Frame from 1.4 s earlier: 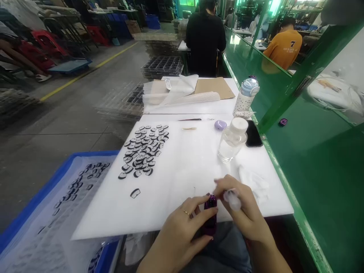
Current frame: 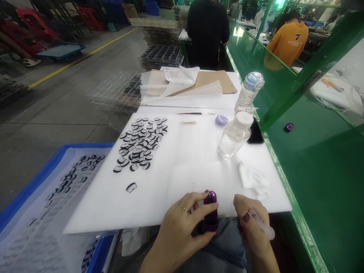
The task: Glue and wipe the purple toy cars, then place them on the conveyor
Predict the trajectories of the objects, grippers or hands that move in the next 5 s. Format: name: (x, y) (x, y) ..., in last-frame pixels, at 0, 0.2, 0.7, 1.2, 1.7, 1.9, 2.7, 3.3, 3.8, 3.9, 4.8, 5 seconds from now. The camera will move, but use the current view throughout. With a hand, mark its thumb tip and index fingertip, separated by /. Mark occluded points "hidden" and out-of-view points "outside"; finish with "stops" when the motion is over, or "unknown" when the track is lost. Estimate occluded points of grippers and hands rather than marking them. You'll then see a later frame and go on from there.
clear glue syringe: (257, 221) (245, 206) (249, 217) (245, 214) (253, 213) (255, 215) (245, 201) stops
left hand: (206, 229)/(217, 207) (206, 228)/(216, 206) (207, 227)/(216, 206) (211, 224)/(216, 205) (212, 225)/(216, 205) stops
right hand: (239, 207)/(244, 223) (232, 196)/(238, 213) (229, 204)/(237, 220) (228, 203)/(235, 221) (239, 201)/(234, 218) (239, 200)/(233, 218) (267, 199)/(251, 171) (246, 117)/(249, 118) (247, 116)/(250, 116) (248, 117)/(251, 116) (249, 119)/(251, 119) (255, 118)/(256, 121)

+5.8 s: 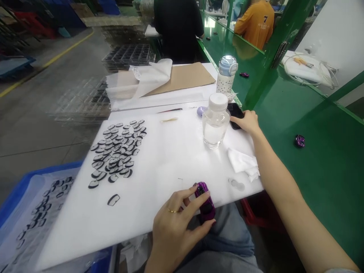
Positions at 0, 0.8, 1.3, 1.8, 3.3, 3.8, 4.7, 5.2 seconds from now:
purple toy car: (300, 141) (262, 144) (247, 146) stops
clear glue syringe: (236, 184) (236, 184) (236, 184) (248, 190) (243, 186) (238, 228) (239, 229) (197, 153)
left hand: (207, 212)/(205, 195) (206, 212)/(205, 196) (205, 211)/(200, 189) (209, 210)/(201, 186) (208, 209)/(201, 186) (209, 209)/(201, 186) (212, 207)/(201, 186) (211, 209)/(203, 189)

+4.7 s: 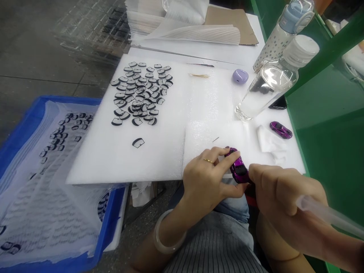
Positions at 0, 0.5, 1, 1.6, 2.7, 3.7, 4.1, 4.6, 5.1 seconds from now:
purple toy car: (237, 166) (237, 168) (237, 167) (235, 171) (231, 155) stops
clear glue syringe: (304, 202) (257, 115) stops
white wiping cloth: (272, 144) (272, 144) (272, 144) (272, 144) (272, 144) outside (342, 66) outside (336, 106)
clear bottle with white cap: (273, 80) (273, 80) (273, 80) (273, 80) (273, 80) (273, 80) (285, 93) (328, 87) (296, 85)
small black toy windshield: (138, 143) (138, 143) (138, 143) (138, 143) (141, 142) (139, 148) (134, 146) (225, 165) (216, 163)
left hand: (246, 176)/(237, 154) (242, 177)/(239, 157) (243, 178)/(237, 155) (235, 175)/(231, 161) (135, 142)/(139, 138) (141, 147)/(140, 149) (130, 150)/(134, 143) (217, 183)/(221, 163) (216, 166)/(221, 157)
right hand: (295, 194)/(300, 224) (278, 124)/(281, 115) (270, 178)/(285, 167) (222, 143)/(219, 145) (341, 120)/(327, 123) outside (333, 69)/(341, 59) outside unknown

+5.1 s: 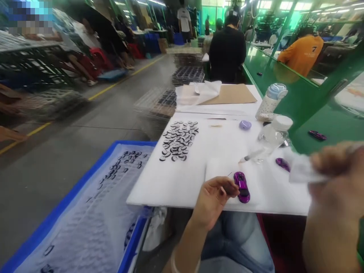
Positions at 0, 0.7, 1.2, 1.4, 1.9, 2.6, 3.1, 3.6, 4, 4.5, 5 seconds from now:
purple toy car: (242, 187) (242, 187) (242, 187) (242, 187) (242, 187) (243, 186) (243, 185) (244, 186) (245, 185) (245, 184) outside
white wiping cloth: (305, 148) (235, 184) (262, 226) (262, 243) (268, 195) (261, 194) (252, 195) (278, 181) (277, 177) stops
small black toy windshield: (229, 188) (232, 188) (239, 189) (242, 190) (248, 190) (247, 189) hidden hidden hidden hidden hidden
left hand: (228, 187)/(233, 183) (233, 191)/(233, 185) (249, 215)/(255, 203) (254, 233)/(259, 219) (243, 194)/(247, 188) (240, 188)/(245, 181) (239, 195)/(245, 180) (251, 210)/(244, 190) (245, 204)/(244, 191) (238, 211)/(241, 195) (240, 196)/(241, 192)

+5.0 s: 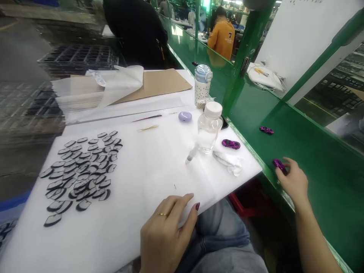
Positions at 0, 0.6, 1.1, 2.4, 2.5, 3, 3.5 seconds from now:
purple toy car: (280, 168) (290, 180) (309, 206) hidden hidden hidden hidden
purple toy car: (267, 130) (272, 135) (186, 212) (177, 217) (177, 217) (180, 214) (182, 213)
clear glue syringe: (192, 154) (192, 154) (192, 154) (224, 180) (223, 180) (223, 186) (217, 214)
left hand: (192, 204)/(192, 198) (191, 201)/(192, 198) (187, 215)/(188, 192) (200, 210)/(195, 193) stops
right hand: (276, 168)/(281, 159) (270, 134)/(272, 132) (200, 199)/(191, 192) (243, 161)/(230, 190) (243, 162)/(230, 191) (253, 167)/(228, 194) (248, 208)/(235, 207)

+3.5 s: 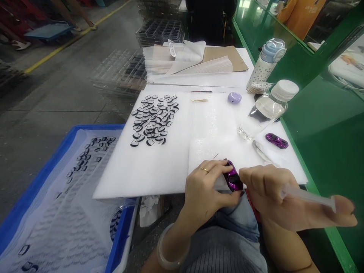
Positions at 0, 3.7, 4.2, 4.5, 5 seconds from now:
purple toy car: (233, 177) (229, 166) stops
clear glue syringe: (287, 192) (242, 140) stops
white wiping cloth: (264, 153) (310, 91) (339, 162) (223, 167) (228, 179)
clear bottle with white cap: (269, 108) (281, 113) (277, 109) stops
small black toy windshield: hidden (156, 169) (222, 170) (217, 172) (222, 174)
left hand: (233, 187)/(232, 169) (157, 175)/(156, 165) (217, 169)/(223, 163) (220, 173)/(223, 166) (222, 172)/(223, 165)
right hand: (348, 201)/(287, 199) (300, 102)/(309, 90) (360, 131)/(338, 136) (233, 176)/(224, 174) (238, 183)/(229, 183)

